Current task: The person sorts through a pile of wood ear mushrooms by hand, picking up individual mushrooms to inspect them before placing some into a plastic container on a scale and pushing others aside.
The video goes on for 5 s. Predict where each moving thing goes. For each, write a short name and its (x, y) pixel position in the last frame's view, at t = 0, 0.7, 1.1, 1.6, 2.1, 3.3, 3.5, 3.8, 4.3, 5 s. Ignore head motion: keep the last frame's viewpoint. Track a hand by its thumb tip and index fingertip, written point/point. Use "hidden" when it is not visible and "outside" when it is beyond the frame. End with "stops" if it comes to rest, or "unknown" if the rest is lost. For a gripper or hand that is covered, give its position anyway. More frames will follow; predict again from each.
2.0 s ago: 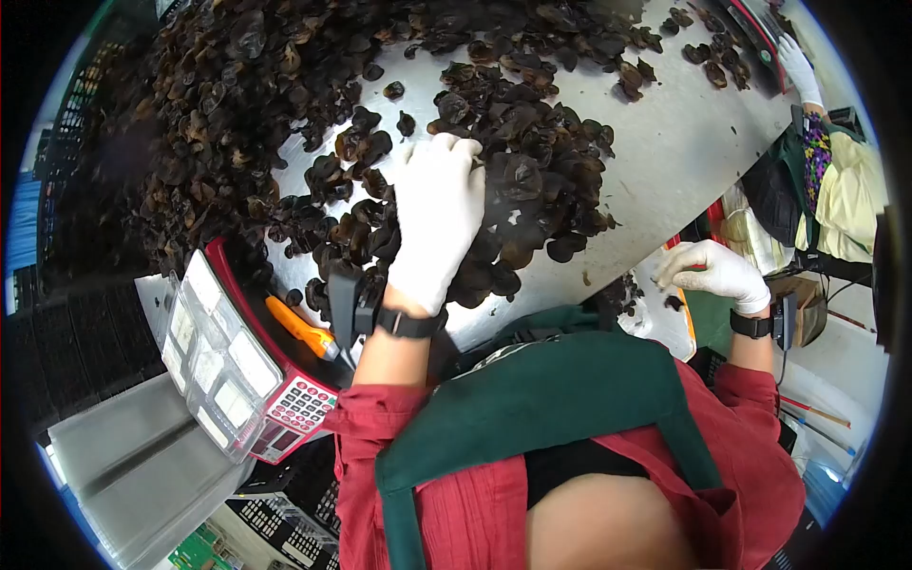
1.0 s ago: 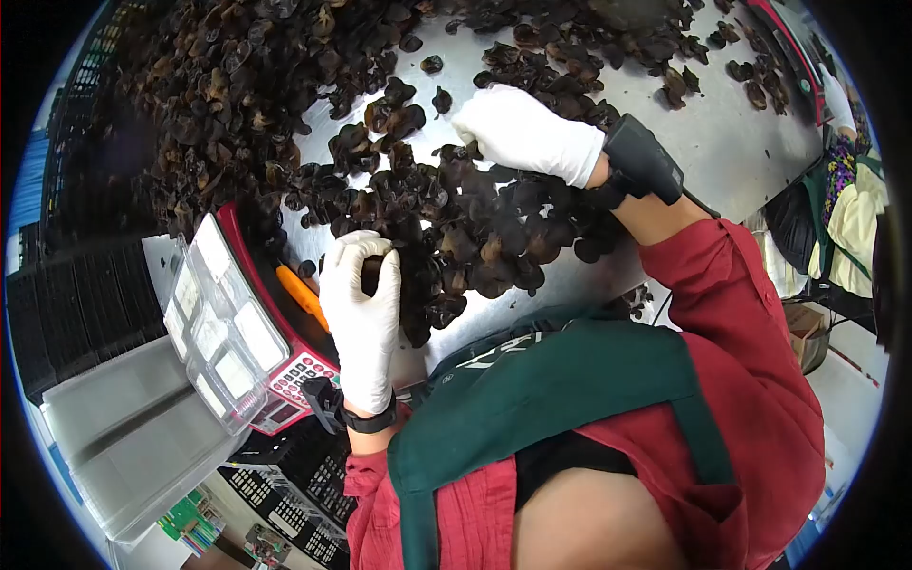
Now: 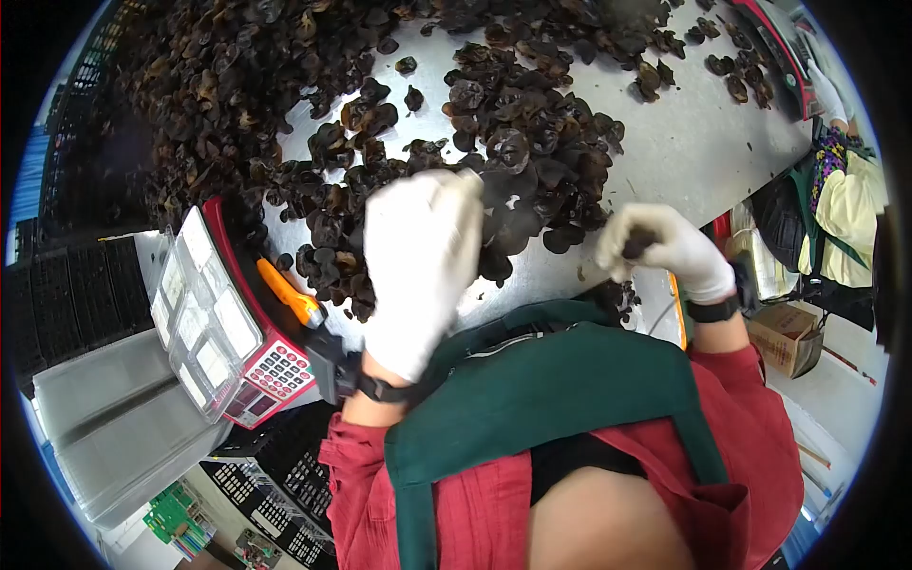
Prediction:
left hand: (468, 202)/(478, 182) (488, 197)/(491, 185) (498, 307)/(509, 279) (391, 255)/(401, 222) (422, 249)/(411, 223) (411, 251)/(413, 210) (420, 256)/(415, 212) stops
right hand: (640, 265)/(615, 252) (612, 232)/(575, 230) (647, 298)/(637, 304) (439, 106)/(413, 80) (346, 106)/(313, 70) (392, 134)/(344, 108) (405, 77)/(402, 61) (349, 77)/(325, 62) (396, 42)/(416, 62) (381, 69)/(378, 65)

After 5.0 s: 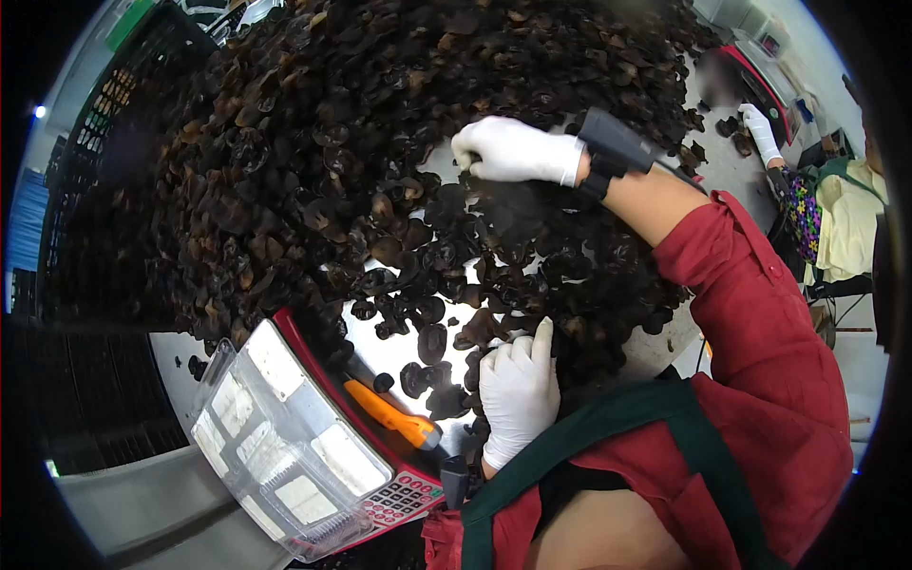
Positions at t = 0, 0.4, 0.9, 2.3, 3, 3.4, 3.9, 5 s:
small brown wood ear mushroom: hidden hidden hidden hidden hidden hidden (418, 259) (592, 308)
left hand: (548, 354)/(545, 317) (550, 356)/(547, 318) (550, 355)/(549, 318) (552, 352)/(545, 317) (554, 352)/(543, 313) (511, 295)/(475, 274) (413, 263)/(405, 240) (606, 320)/(586, 277)
right hand: (475, 168)/(471, 164) (491, 118)/(482, 110) (473, 141)/(480, 128) (455, 243)/(402, 263) (449, 197)/(396, 212) (625, 224)/(562, 216) (672, 249)/(654, 246) (643, 255)/(623, 259)

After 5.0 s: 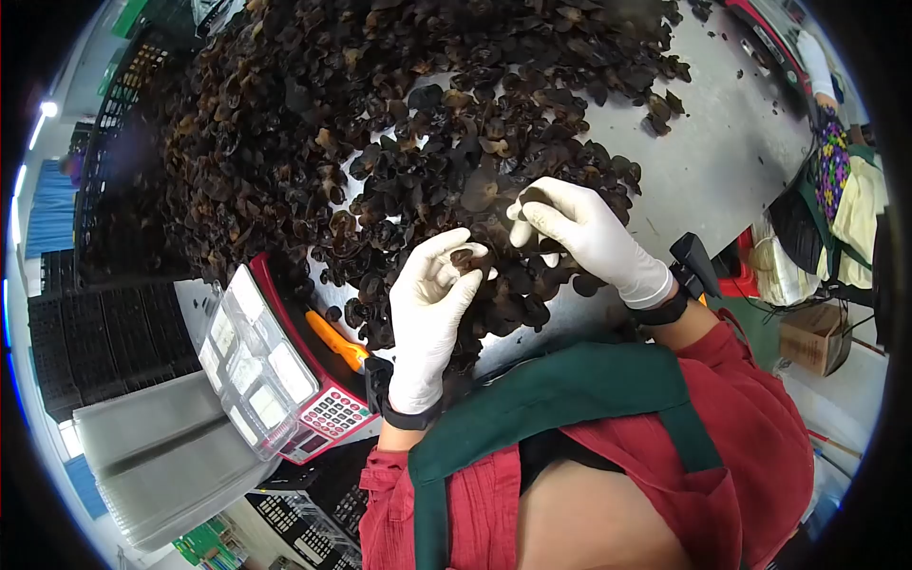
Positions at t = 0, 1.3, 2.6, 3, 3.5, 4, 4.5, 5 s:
left hand: (481, 274)/(463, 231) (530, 251)/(547, 220) (425, 284)/(427, 258) (453, 285)/(444, 250) (427, 283)/(407, 258) (442, 279)/(427, 261) (431, 277)/(428, 245) (452, 281)/(436, 271)
right hand: (526, 211)/(511, 214) (715, 274)/(708, 255) (498, 212)/(506, 192) (434, 102)/(413, 64) (454, 156)/(430, 141) (331, 148)/(313, 141) (351, 138)/(347, 148) (334, 188)/(328, 178)

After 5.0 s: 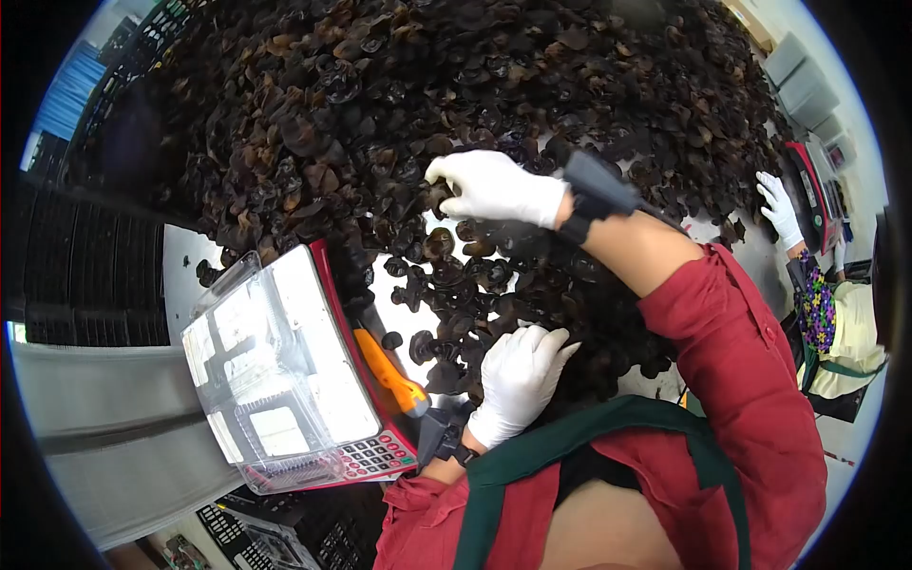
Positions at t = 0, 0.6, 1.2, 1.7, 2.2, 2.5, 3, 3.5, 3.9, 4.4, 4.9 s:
brown wood ear mushrooms: (517, 187) (533, 206) (627, 355) (715, 407) hidden hidden hidden hidden hidden hidden hidden
left hand: (573, 344)/(567, 332) (539, 340)/(552, 312) (606, 360)/(604, 352) (588, 349)/(596, 327) (570, 352)/(563, 308) (568, 341)/(562, 295) (565, 339)/(552, 292) (559, 347)/(548, 312) (563, 341)/(549, 294) stops
right hand: (449, 200)/(443, 185) (513, 190)/(507, 210) (615, 374)/(605, 350) (718, 416)/(711, 398) (633, 232)/(614, 187) (482, 144)/(455, 103) (403, 200)/(374, 181) (309, 241)/(295, 231) (392, 207)/(365, 197) (508, 194)/(468, 145) (460, 276)/(416, 252)

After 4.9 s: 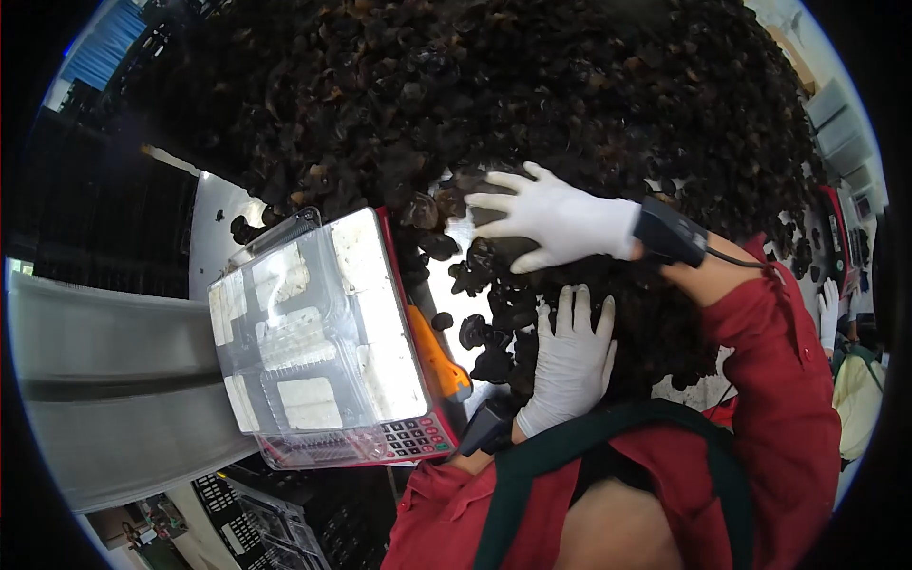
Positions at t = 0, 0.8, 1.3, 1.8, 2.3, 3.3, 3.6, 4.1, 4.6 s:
large dark wood ear mushroom: hidden hidden hidden hidden (569, 278) (722, 322) (729, 331) (697, 385) (709, 371)
left hand: (611, 342)/(608, 295) (595, 319)/(595, 283) (604, 330)/(591, 291) (518, 253)/(511, 222) (574, 298)/(556, 254) (641, 238)/(638, 222) (628, 251)/(626, 238) (705, 375)/(728, 362) (569, 253)/(561, 245)
right hand: (523, 265)/(483, 234) (626, 346)/(599, 310) (655, 338)/(646, 306) (668, 285)/(672, 278) (654, 253)/(638, 246) (729, 297)/(713, 309) (736, 299)/(719, 309) (697, 326)/(670, 343) (712, 338)/(683, 348)

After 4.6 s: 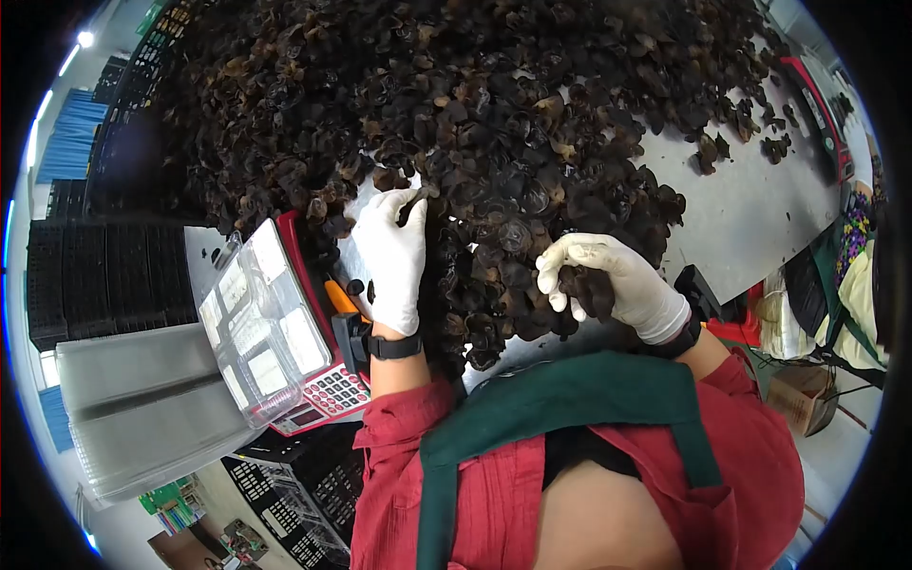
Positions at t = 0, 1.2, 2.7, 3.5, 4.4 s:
tan and brown wood ear mushroom: hidden (431, 229) (526, 202) (693, 243) (691, 291)
left hand: (425, 201)/(416, 196) (425, 234)/(423, 226) (455, 280)/(420, 237) (443, 284)/(426, 242) (437, 258)/(433, 244)
right hand: (577, 249)/(543, 268) (560, 250)/(527, 254) (503, 219)/(488, 197) (660, 239)/(650, 216) (671, 298)/(668, 291)

